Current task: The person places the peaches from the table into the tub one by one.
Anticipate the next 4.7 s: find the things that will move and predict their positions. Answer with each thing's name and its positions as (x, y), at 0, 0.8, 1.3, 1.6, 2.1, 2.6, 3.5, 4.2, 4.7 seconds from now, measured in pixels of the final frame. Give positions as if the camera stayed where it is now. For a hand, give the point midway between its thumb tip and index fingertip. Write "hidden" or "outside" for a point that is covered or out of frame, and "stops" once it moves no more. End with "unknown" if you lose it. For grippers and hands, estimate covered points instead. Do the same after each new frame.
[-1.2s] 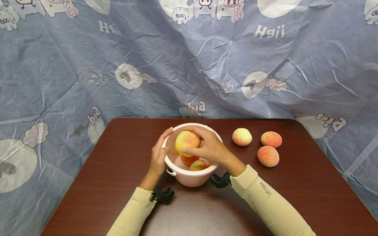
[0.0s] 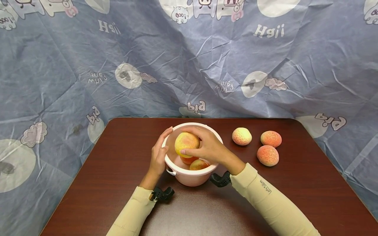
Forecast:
yellow peach with red blush: (187, 145) (187, 145) (187, 145) (187, 145) (181, 159) stops

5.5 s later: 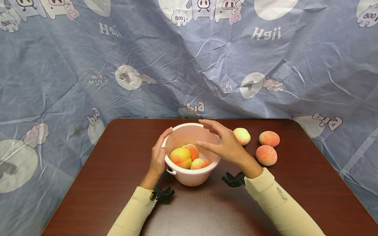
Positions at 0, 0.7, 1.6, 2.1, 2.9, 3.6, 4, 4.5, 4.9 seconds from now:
right hand: (203, 133) (218, 135) (235, 135) (242, 135) (250, 135) (251, 138) (256, 141) (260, 141) (265, 141)

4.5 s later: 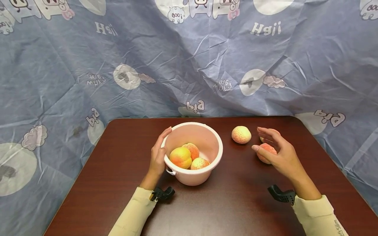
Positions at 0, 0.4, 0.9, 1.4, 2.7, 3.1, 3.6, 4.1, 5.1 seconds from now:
right hand: (261, 139) (267, 139) (274, 138) (279, 139) (280, 141) (280, 141) (280, 142) (277, 144) (274, 147)

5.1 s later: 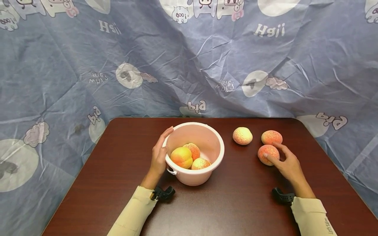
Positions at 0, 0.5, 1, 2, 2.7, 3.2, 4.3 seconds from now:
speckled red peach: (269, 155) (269, 155) (269, 155) (268, 155) (269, 155) (267, 153) (260, 145)
right hand: (275, 149) (275, 149) (274, 150) (274, 150) (274, 150) (273, 150) (265, 142)

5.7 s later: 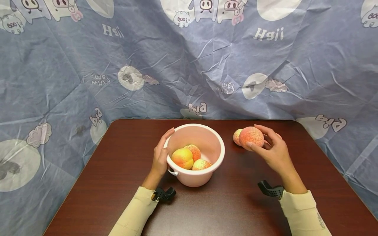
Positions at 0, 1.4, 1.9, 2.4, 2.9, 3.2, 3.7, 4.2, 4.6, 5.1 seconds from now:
speckled red peach: (252, 139) (233, 131) (225, 131) (218, 133) (211, 136) (210, 137) (208, 139) (207, 140) (205, 149) (205, 149)
right hand: (256, 135) (237, 129) (229, 128) (220, 131) (214, 134) (212, 135) (209, 137) stops

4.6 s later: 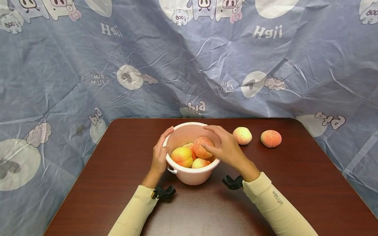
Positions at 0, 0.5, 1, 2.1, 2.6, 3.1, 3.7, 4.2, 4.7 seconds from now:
right hand: (207, 136) (208, 136) (208, 136) (217, 132) (226, 130) (232, 129) (238, 129) (242, 129) (244, 130)

